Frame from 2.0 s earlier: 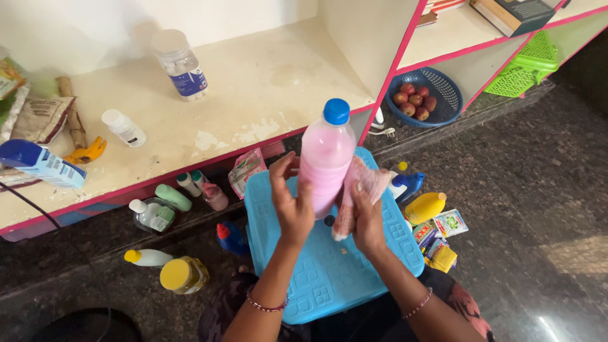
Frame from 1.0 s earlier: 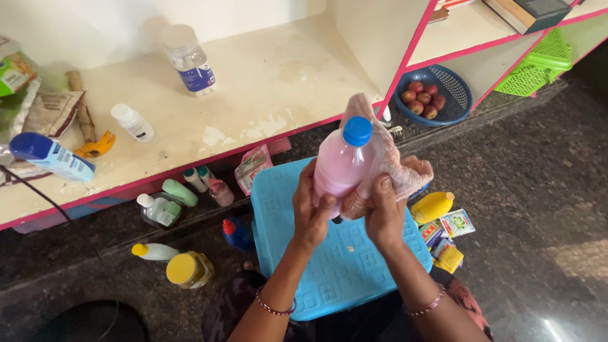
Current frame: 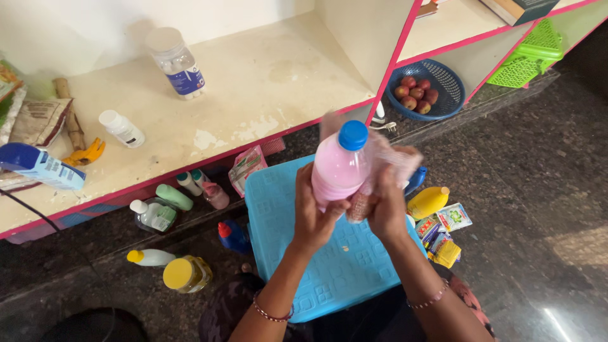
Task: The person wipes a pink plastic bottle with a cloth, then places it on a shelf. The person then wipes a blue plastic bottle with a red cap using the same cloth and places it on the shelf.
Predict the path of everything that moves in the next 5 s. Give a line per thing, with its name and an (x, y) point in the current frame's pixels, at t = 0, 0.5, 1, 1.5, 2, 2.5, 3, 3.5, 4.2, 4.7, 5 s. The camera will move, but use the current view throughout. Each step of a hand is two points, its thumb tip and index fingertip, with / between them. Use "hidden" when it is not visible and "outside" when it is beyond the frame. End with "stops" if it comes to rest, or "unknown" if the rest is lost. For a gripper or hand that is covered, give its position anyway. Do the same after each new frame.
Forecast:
pink cloth: (382, 163) (379, 187) (376, 193) (382, 176) (391, 174) (384, 174) (378, 179) (367, 189) (387, 169) (381, 177) (377, 177)
left hand: (347, 200)/(321, 159) (348, 206)/(323, 162) (326, 198)/(327, 162) (332, 192)/(331, 160) (310, 181)/(313, 157) (347, 211)/(310, 161) (360, 212)/(313, 160) (327, 195)/(305, 156) (361, 203)/(321, 155) (352, 209)/(314, 152) (343, 208)/(314, 151)
right hand: (396, 169)/(375, 169) (370, 182)/(357, 170) (350, 213)/(377, 182) (339, 202)/(374, 179) (408, 185)/(382, 169) (403, 186)/(380, 173) (376, 176)/(357, 165) (365, 174)/(350, 168) (391, 168)/(370, 155) (384, 174)/(365, 166) (376, 179)/(363, 163)

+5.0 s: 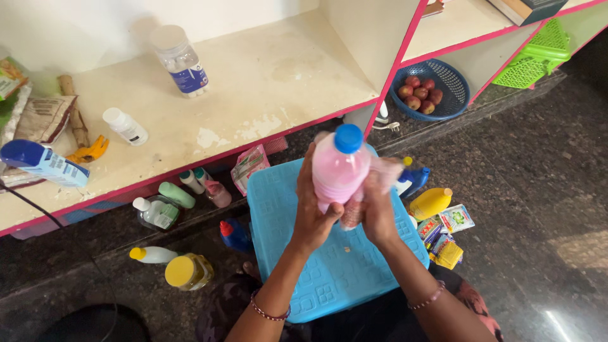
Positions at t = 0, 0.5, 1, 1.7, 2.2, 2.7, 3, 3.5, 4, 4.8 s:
pink cloth: (377, 178) (392, 162) (382, 152) (377, 174) (397, 161) (389, 166) (387, 150) (372, 186) (363, 184) (381, 161)
left hand: (343, 208)/(314, 151) (350, 205)/(323, 148) (357, 201)/(323, 149) (321, 204)/(299, 141) (329, 193)/(322, 158) (313, 183)/(325, 156) (346, 200)/(329, 162) (334, 197)/(318, 158) (338, 205)/(304, 159) (349, 209)/(320, 158)
right hand: (376, 180)/(364, 163) (402, 171)/(380, 157) (342, 206)/(376, 155) (379, 189)/(371, 170) (407, 171)/(379, 155) (394, 170)/(368, 160) (349, 204)/(376, 166) (373, 178)/(359, 170) (351, 181)/(337, 175) (379, 172)/(369, 156)

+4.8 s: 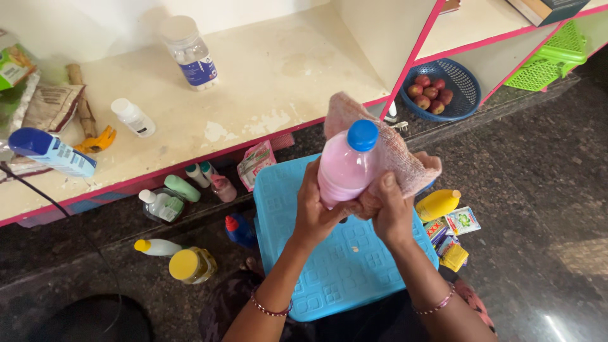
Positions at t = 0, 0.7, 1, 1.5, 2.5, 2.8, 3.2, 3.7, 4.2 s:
pink bottle with blue cap: (348, 164) (291, 187) (178, 144) (163, 78) (157, 73) stops
pink cloth: (392, 160) (361, 178) (347, 180) (347, 177) (343, 177) (342, 179) (342, 178) (345, 178) (348, 177)
blue bottle with red cap: (237, 229) (237, 229) (237, 229) (237, 229) (237, 229) (231, 227) (228, 234) (203, 236) (246, 220)
left hand: (361, 207)/(332, 154) (323, 204)/(286, 171) (219, 154)/(171, 141) (191, 88)/(152, 81) (234, 206)/(210, 198) (245, 226)/(213, 219) (229, 239)/(214, 233) (198, 237)/(182, 229) (214, 206)/(203, 172)
right hand: (391, 170)/(380, 154) (371, 173)/(355, 168) (359, 180)/(348, 171) (359, 176)/(350, 169) (355, 178)/(350, 169) (354, 180)/(349, 171) (352, 180)/(346, 173) (354, 177)/(345, 170) (359, 174)/(345, 172)

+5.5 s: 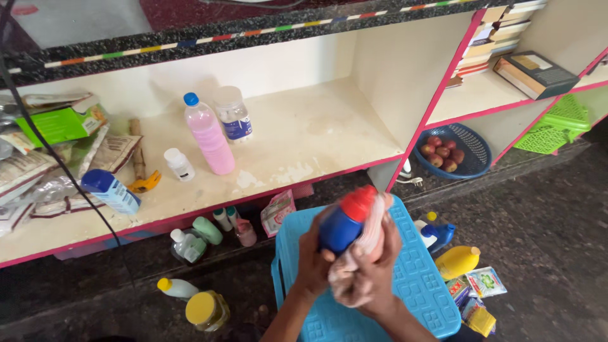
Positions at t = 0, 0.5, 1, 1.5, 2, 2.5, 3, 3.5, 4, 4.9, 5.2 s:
pink cloth: (364, 247) (360, 268) (408, 232) (403, 227) (419, 231) (400, 233) (397, 237) (395, 241) (405, 249) (398, 225) (436, 224)
blue bottle with red cap: (343, 224) (343, 214) (377, 233) (380, 232) (382, 232) (365, 222) (376, 227) (380, 226) (375, 221) (381, 220) (394, 229)
left hand: (328, 254)/(336, 203) (348, 255)/(329, 204) (373, 273)/(352, 214) (362, 268)/(352, 225) (350, 259)/(351, 225) (328, 219)/(328, 201) (349, 255)/(342, 201) (349, 249)/(347, 201) (347, 248)/(346, 202) (395, 271)/(349, 210) (365, 260)/(366, 218)
right hand: (351, 264)/(366, 242) (345, 278)/(362, 256) (400, 234)/(389, 218) (407, 226)/(384, 218) (429, 242)/(402, 227) (407, 244)/(384, 227) (398, 242)/(374, 242) (392, 241)/(375, 235) (392, 257)/(378, 247) (386, 227)/(366, 226) (436, 231)/(408, 218)

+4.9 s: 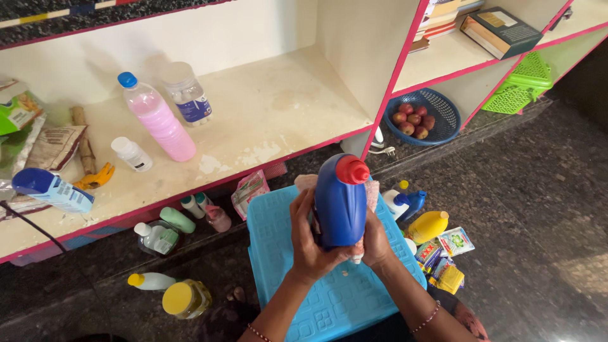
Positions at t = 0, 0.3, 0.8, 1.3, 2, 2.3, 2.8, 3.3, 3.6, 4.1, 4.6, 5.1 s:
pink cloth: (370, 198) (408, 195) (384, 205) (378, 208) (381, 206) (374, 208) (363, 201) (366, 196) (360, 190) (379, 195) (366, 198) (365, 196)
blue bottle with red cap: (341, 202) (357, 211) (349, 192) (345, 192) (345, 188) (328, 196) (326, 194) (325, 195) (326, 193) (338, 199) (334, 197) (330, 193)
left hand: (361, 252)/(313, 189) (331, 243)/(332, 196) (357, 228)/(321, 182) (329, 215)/(315, 174) (319, 209)/(304, 172) (299, 194)/(299, 177) (337, 225)/(309, 174) (319, 235)/(318, 183) (315, 236)/(317, 182) (333, 246)/(322, 180) (327, 246)/(320, 180) (332, 246)/(319, 180)
right hand: (357, 202)/(337, 201) (407, 202)/(380, 191) (386, 195)/(361, 188) (375, 196)/(358, 190) (376, 203)/(356, 217) (372, 224)/(358, 207) (357, 205)/(344, 194) (359, 195)/(340, 187) (340, 225)/(359, 189) (374, 202)/(358, 196) (358, 195)/(341, 193) (340, 219)/(353, 195)

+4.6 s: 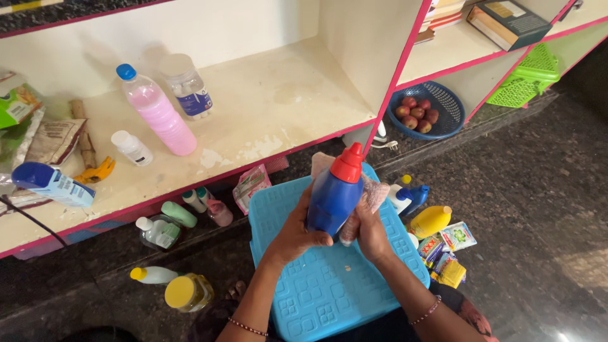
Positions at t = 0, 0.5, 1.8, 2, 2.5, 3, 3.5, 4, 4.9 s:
pink cloth: (369, 198) (367, 195) (356, 203) (366, 205) (367, 184) (394, 199) (382, 201) (375, 208) (367, 194)
left hand: (329, 245)/(322, 179) (335, 245)/(321, 179) (331, 237)/(318, 181) (332, 244)/(318, 177) (336, 243)/(322, 181) (308, 210)/(311, 185) (310, 214)/(307, 180) (310, 219)/(293, 177) (355, 242)/(305, 173)
right hand: (361, 195)/(343, 192) (342, 218)/(355, 195) (323, 236)/(345, 197) (356, 203)/(349, 190) (365, 186)/(348, 183) (399, 203)/(372, 189) (377, 209)/(355, 235) (375, 219)/(350, 226) (360, 200)/(342, 194)

